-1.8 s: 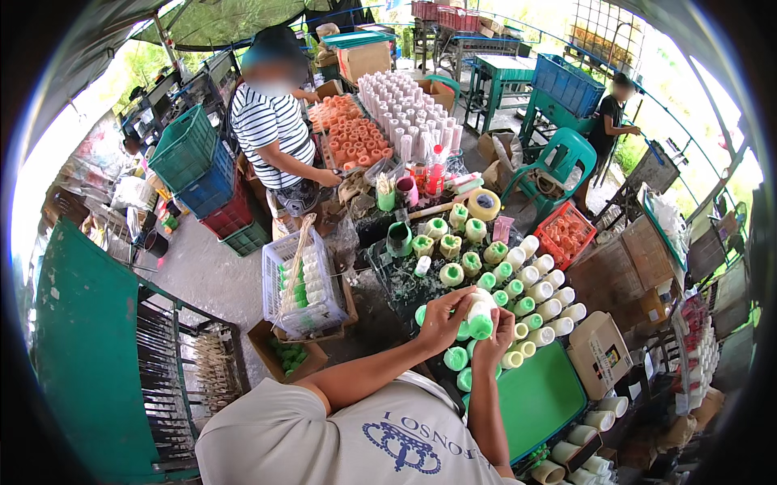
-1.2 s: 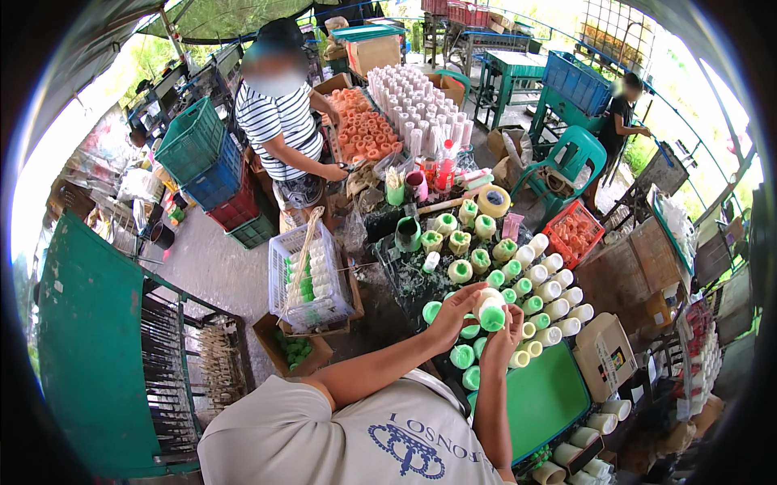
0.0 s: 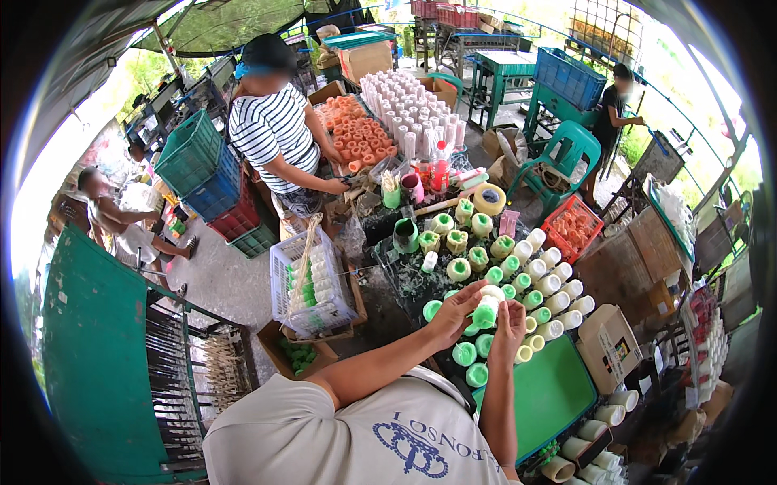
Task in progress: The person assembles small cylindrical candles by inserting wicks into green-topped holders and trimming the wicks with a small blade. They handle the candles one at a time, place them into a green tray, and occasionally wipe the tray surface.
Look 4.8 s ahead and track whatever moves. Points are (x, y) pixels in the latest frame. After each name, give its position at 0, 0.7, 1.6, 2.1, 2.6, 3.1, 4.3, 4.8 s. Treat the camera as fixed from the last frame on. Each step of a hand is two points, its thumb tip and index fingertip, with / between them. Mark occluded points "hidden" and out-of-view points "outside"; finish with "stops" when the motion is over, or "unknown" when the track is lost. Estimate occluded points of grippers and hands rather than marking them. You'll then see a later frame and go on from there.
white candle with green base: (487, 310) (491, 308) (487, 305) (487, 302) (487, 303) (495, 304) (474, 315) (470, 320)

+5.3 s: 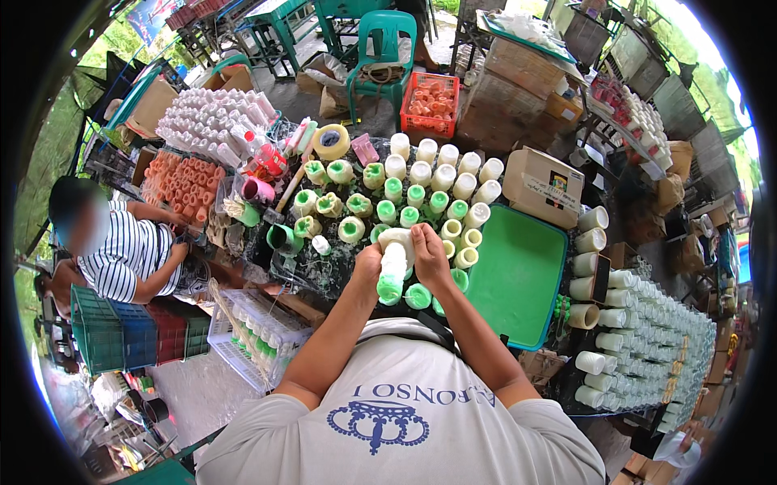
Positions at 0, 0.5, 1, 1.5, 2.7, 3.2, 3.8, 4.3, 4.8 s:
white candle with green base: (392, 272) (389, 261) (386, 255) (389, 242) (421, 234) (423, 234) stops
cream rubber candle mold: (396, 239) (398, 234) (396, 230) (395, 223) (388, 232) stops
left hand: (387, 238)/(400, 234) (390, 233)/(404, 231) (389, 229)/(406, 224) (373, 218)/(396, 217) (403, 221)/(380, 225) (402, 220)/(392, 223) (404, 226)/(398, 226) (410, 231)/(401, 232) (399, 223)/(394, 226)
right hand: (414, 227)/(408, 238) (414, 223)/(416, 229) (408, 221)/(414, 223) (395, 259)/(397, 244) (451, 225)/(440, 221) (451, 228)/(441, 225) (457, 229)/(445, 225) (456, 224)/(442, 223) (457, 230)/(446, 225)

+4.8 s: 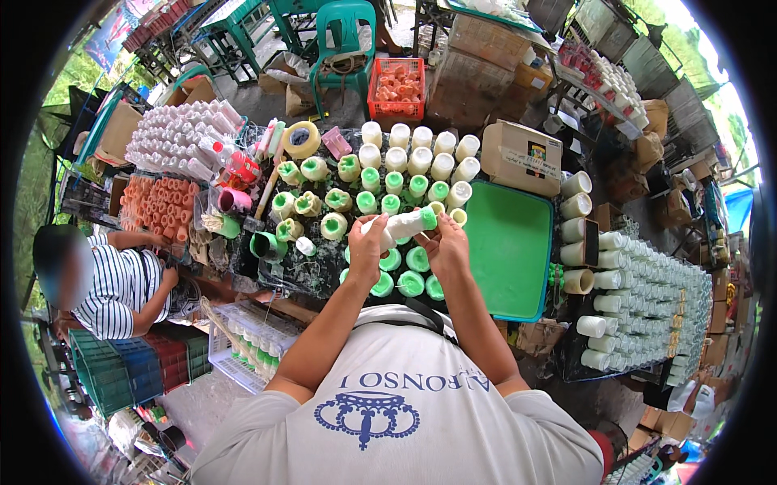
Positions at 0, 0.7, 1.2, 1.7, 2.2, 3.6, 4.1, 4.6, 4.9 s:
white candle with green base: (413, 222) (423, 223) (427, 235) (451, 267) (362, 247) (325, 262) stops
cream rubber candle mold: (376, 229) (382, 232) (381, 229) (354, 227) (321, 309) (339, 274) (332, 281) (338, 307) (347, 299)
left hand: (382, 214)/(377, 217) (395, 230)/(388, 224) (404, 238)/(391, 217) (343, 221)/(355, 215) (317, 308)/(316, 299) (337, 271)/(337, 261) (329, 285)/(320, 282) (338, 310)/(332, 304) (340, 304)/(337, 288)
right hand: (442, 212)/(431, 209) (454, 205)/(439, 204) (428, 246)/(434, 218) (445, 280)/(442, 256) (359, 262)/(358, 242) (342, 272)/(343, 265) (340, 288)/(348, 286) (341, 315)/(340, 304) (351, 303)/(353, 293)

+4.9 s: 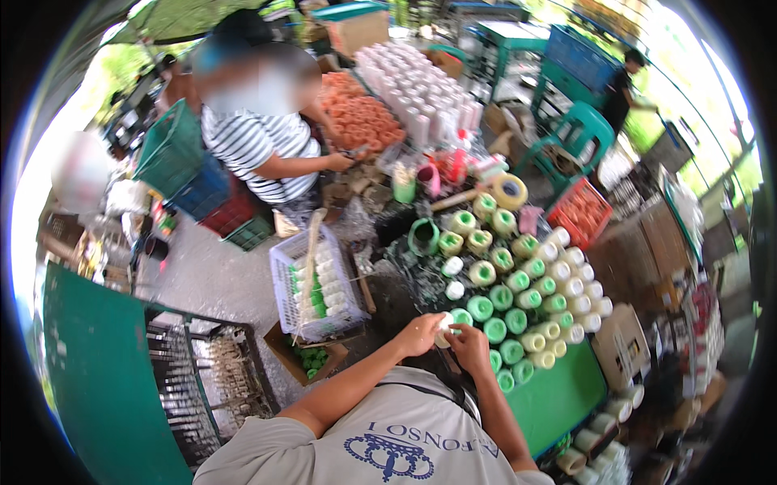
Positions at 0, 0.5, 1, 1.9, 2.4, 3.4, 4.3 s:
cream rubber candle mold: (443, 330) (455, 338) (503, 352) (529, 309) (531, 308) hidden (537, 309)
left hand: (436, 328)/(443, 315) (452, 335)/(455, 332) (507, 346)/(512, 330) (443, 322)/(439, 318) (450, 326)/(445, 323) (495, 310)/(491, 306) (533, 286)/(543, 298)
right hand: (444, 335)/(450, 330) (453, 344)/(462, 340) (496, 359)/(511, 351) (534, 313)/(536, 309) (531, 314)/(539, 308) (530, 306)/(530, 290) (556, 301)/(536, 291)

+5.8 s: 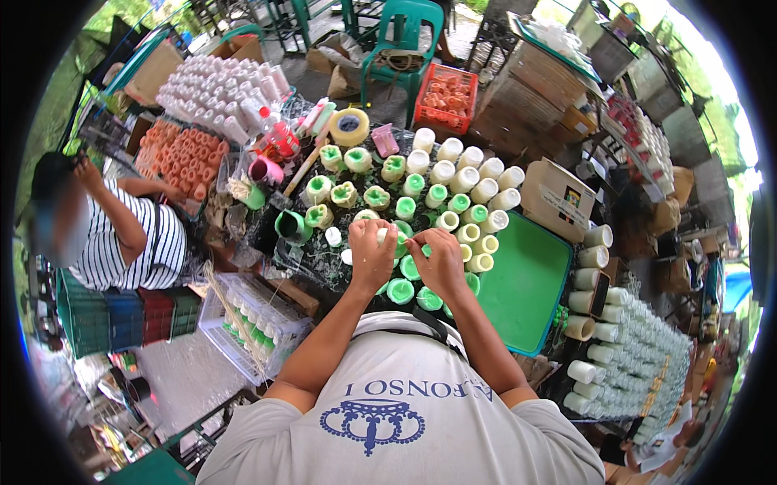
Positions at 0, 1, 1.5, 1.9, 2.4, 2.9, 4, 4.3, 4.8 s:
cream mold filled with green-topped candle: (398, 244) (365, 264) (363, 266) (368, 262) (350, 249) (339, 250) (404, 231) (422, 227) (439, 236)
left hand: (394, 229)/(387, 227) (340, 241)/(378, 240) (333, 242)/(376, 246) (332, 237)/(376, 237) (319, 228)/(356, 228) (308, 230)/(346, 226) (381, 218)/(405, 216) (400, 212)/(423, 214) (423, 223)/(430, 220)
right hand: (409, 243)/(416, 244) (362, 244)/(356, 241) (359, 257)/(359, 244) (364, 229)/(355, 243) (350, 225)/(346, 236) (345, 231)/(338, 233) (423, 219)/(396, 211) (444, 216)/(415, 207) (462, 225)/(435, 212)

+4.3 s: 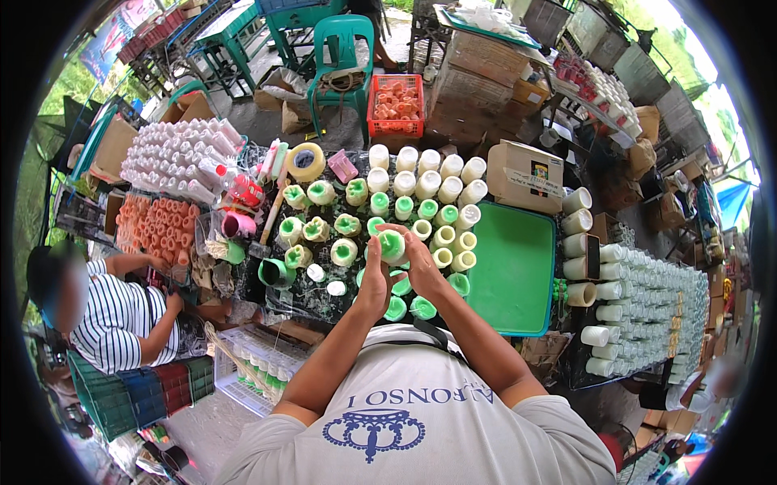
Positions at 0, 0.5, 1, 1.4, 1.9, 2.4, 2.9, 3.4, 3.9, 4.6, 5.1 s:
cream mold filled with green-topped candle: (392, 246) (412, 250) (406, 253) (407, 253) (416, 252) (412, 247) (401, 250) (392, 259) (383, 273) (382, 272) (345, 261)
left hand: (367, 237)/(392, 231) (393, 241)/(402, 235) (385, 242)/(400, 235) (385, 241)/(409, 231) (405, 243)/(414, 227) (392, 238)/(407, 228) (375, 235)/(398, 233) (374, 245)/(393, 243) (376, 257)/(390, 252) (350, 260)/(369, 254) (332, 267)/(342, 249)
right hand: (409, 231)/(381, 229) (429, 234)/(402, 228) (420, 241)/(397, 230) (430, 242)/(406, 227) (433, 242)/(414, 223) (434, 236)/(410, 222) (423, 241)/(407, 231) (421, 246)/(410, 246) (415, 248)/(401, 252) (385, 238)/(373, 251) (364, 246)/(350, 247)

